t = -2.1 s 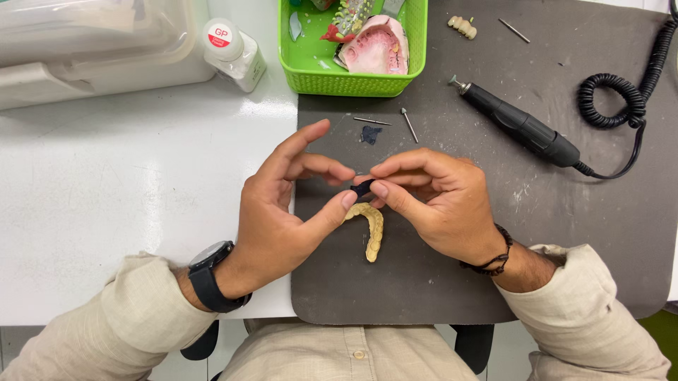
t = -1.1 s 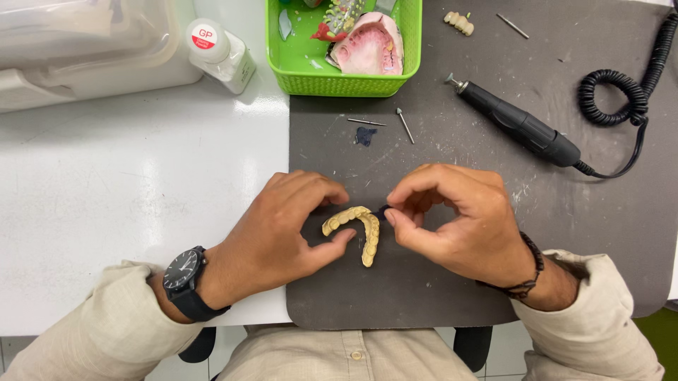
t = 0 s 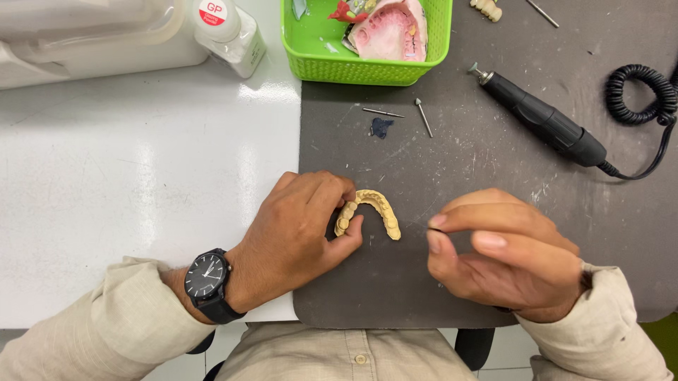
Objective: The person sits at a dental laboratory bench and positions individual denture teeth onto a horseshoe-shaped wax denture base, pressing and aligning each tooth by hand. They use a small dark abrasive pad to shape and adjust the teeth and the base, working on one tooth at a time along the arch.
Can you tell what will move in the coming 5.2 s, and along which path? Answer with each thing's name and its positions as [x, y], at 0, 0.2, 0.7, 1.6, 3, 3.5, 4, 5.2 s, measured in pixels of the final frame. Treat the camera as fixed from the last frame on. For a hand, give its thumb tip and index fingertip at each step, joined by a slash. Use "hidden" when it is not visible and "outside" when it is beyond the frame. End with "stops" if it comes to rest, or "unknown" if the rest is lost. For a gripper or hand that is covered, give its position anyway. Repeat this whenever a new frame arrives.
small dark square pad: [433, 229] [381, 215] [369, 208] [376, 212] [359, 207] stops
left hand: [359, 225]/[350, 200] [353, 222]/[352, 195] [358, 217]/[360, 182] [349, 224]/[347, 189] [353, 226]/[359, 200] [357, 226]/[362, 176] [359, 228]/[357, 197] [350, 221]/[359, 196]
right hand: [433, 237]/[487, 229] [386, 218]/[404, 197] [377, 212]/[392, 192] [385, 213]/[396, 200] [362, 211]/[375, 194] [364, 215]/[379, 193] [363, 217]/[378, 191] [371, 222]/[372, 202]

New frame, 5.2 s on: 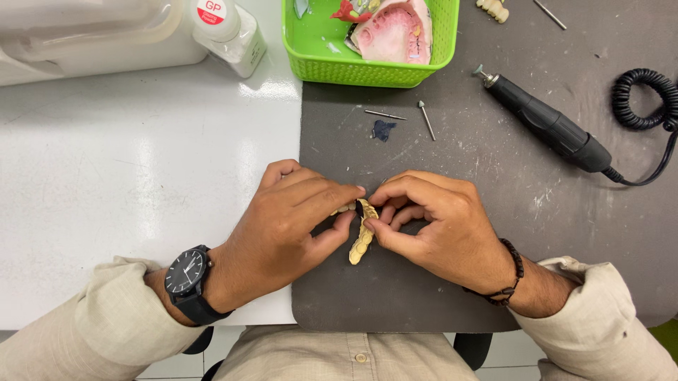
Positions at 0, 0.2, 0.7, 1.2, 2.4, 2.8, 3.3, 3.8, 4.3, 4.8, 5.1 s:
yellow horseshoe-shaped dental arch: [366, 211] [366, 209] [366, 209] [366, 208] [360, 198] [356, 202] [353, 201] stops
small dark square pad: [359, 208] [356, 214] [360, 216] [361, 214] [373, 224] [370, 226] stops
left hand: [350, 221]/[359, 197] [351, 226]/[351, 208] [352, 227]/[352, 198] [346, 244]/[349, 187] [345, 229]/[360, 214] [345, 231]/[359, 214] stops
right hand: [371, 223]/[372, 202] [376, 219]/[377, 198] [383, 216]/[385, 195] [378, 257]/[368, 249] [397, 241]/[393, 219] [382, 235]/[381, 221] [376, 232]/[376, 220] [372, 235]/[372, 221] stops

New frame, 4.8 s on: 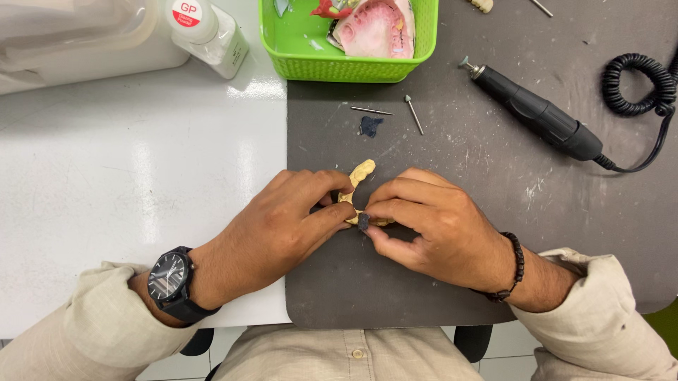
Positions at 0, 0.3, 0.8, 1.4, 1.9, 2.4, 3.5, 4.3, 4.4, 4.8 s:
small dark square pad: [363, 221] [361, 225] [355, 198] [363, 196] [360, 213] [354, 215] [354, 218] [356, 216] [356, 216] [357, 201]
small ivory denture tooth: hidden hidden [364, 204] hidden hidden hidden [361, 218] [363, 210] stops
left hand: [343, 230]/[352, 214] [341, 234]/[351, 213] [338, 220]/[341, 195] [345, 225]/[348, 202] [339, 227]/[348, 208] [337, 230]/[346, 211] [337, 232]/[347, 211] [339, 232]/[351, 211] [339, 233]/[351, 211] [343, 227]/[349, 199]
right hand: [370, 232]/[370, 218] [367, 233]/[368, 217] [372, 224]/[372, 194] [370, 228]/[371, 204] [370, 223]/[368, 207] [363, 225]/[363, 214] [362, 237]/[361, 214] [362, 228]/[364, 216] [361, 229]/[362, 216] [373, 221]/[377, 191]

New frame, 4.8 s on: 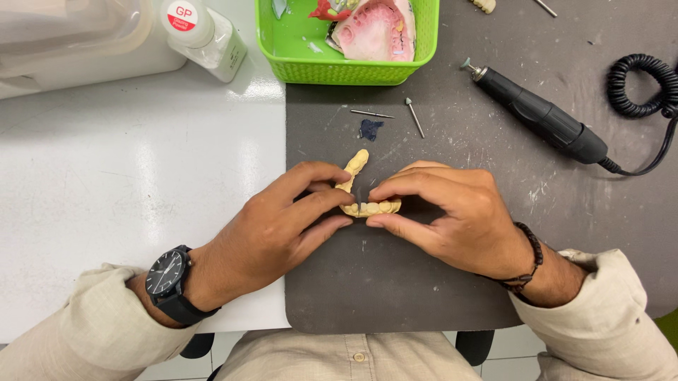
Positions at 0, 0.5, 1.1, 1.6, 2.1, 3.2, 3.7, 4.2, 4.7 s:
small ivory denture tooth: [366, 207] hidden hidden hidden hidden hidden hidden hidden [381, 207]
left hand: [344, 229]/[350, 201] [344, 223]/[352, 190] [341, 226]/[355, 206] [340, 229]/[352, 210] [343, 232]/[355, 213] [342, 231]/[353, 214] [337, 232]/[350, 212] [338, 232]/[350, 214] [349, 245]/[348, 217]
right hand: [374, 223]/[378, 192] [372, 219]/[372, 196] [369, 224]/[371, 208] [367, 227]/[364, 214] [370, 230]/[367, 217] [365, 230]/[366, 217] [365, 236]/[362, 214] [364, 229]/[364, 215] [384, 213]/[383, 198]

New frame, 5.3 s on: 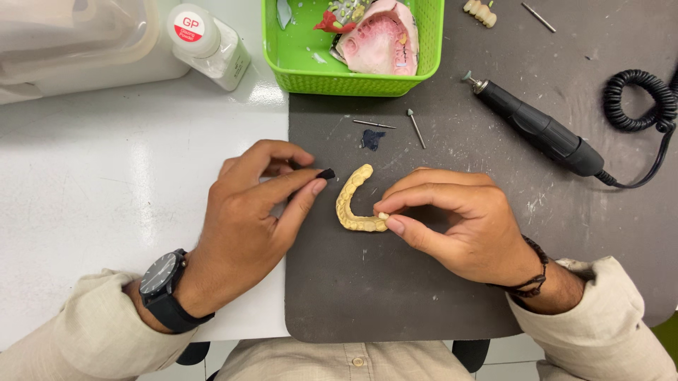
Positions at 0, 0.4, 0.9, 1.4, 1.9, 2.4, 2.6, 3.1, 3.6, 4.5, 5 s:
small ivory denture tooth: [383, 216] [386, 218] [372, 242] [368, 237] [362, 237] [355, 239] [348, 223] [355, 226] [370, 258] [377, 273] [378, 274]
black corded rotary handpiece: [542, 129] [542, 129] [542, 129] [542, 129] [542, 129] [542, 129] [507, 104] [494, 154] [459, 218] [464, 220] [466, 221]
left hand: [322, 192]/[320, 174] [320, 191]/[322, 161] [356, 258]/[367, 237] [357, 254]/[363, 227] [356, 248]/[355, 220] [357, 249]/[359, 226] [349, 234]/[351, 212] [357, 241]/[359, 219] [365, 272]/[371, 251] [367, 284]/[377, 265] [368, 284]/[376, 267]
right hand: [391, 221]/[386, 207] [399, 222]/[384, 210] [383, 242]/[371, 233] [384, 237]/[374, 228] [364, 236]/[376, 221] [358, 233]/[381, 210] [463, 135]/[493, 89] [462, 149]/[472, 125] [358, 289]/[417, 251] [352, 300]/[421, 257] [352, 303]/[424, 260]

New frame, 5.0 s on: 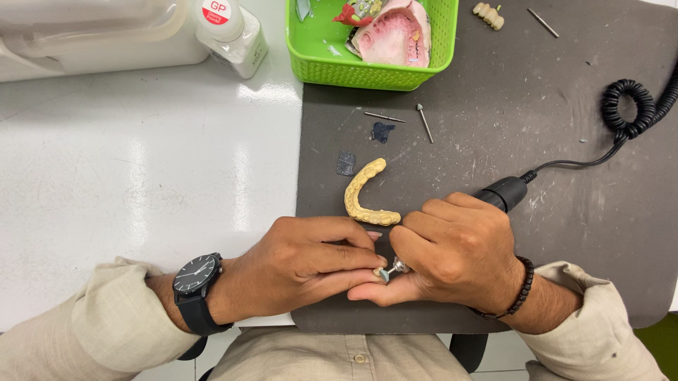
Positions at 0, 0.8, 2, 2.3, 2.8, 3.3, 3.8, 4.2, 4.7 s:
small ivory denture tooth: [378, 271] [377, 272] [359, 206] [363, 217] [370, 236] [395, 204] [365, 211] [371, 211] [378, 219]
black corded rotary handpiece: [467, 218] [468, 219] [553, 132] stops
left hand: [368, 280]/[377, 264] [368, 283]/[378, 264] [352, 215]/[365, 194] [352, 233]/[368, 218] [358, 241]/[371, 226] [343, 224]/[357, 201] [350, 239]/[366, 185] [353, 236]/[366, 178] [351, 238]/[365, 177]
right hand: [352, 299]/[425, 258] [351, 301]/[428, 262] [416, 165]/[429, 148] [372, 244]/[368, 227] [386, 243]/[382, 235] [396, 207]/[403, 199] [376, 224]/[369, 204] [383, 221]/[372, 199] [393, 223]/[384, 212]

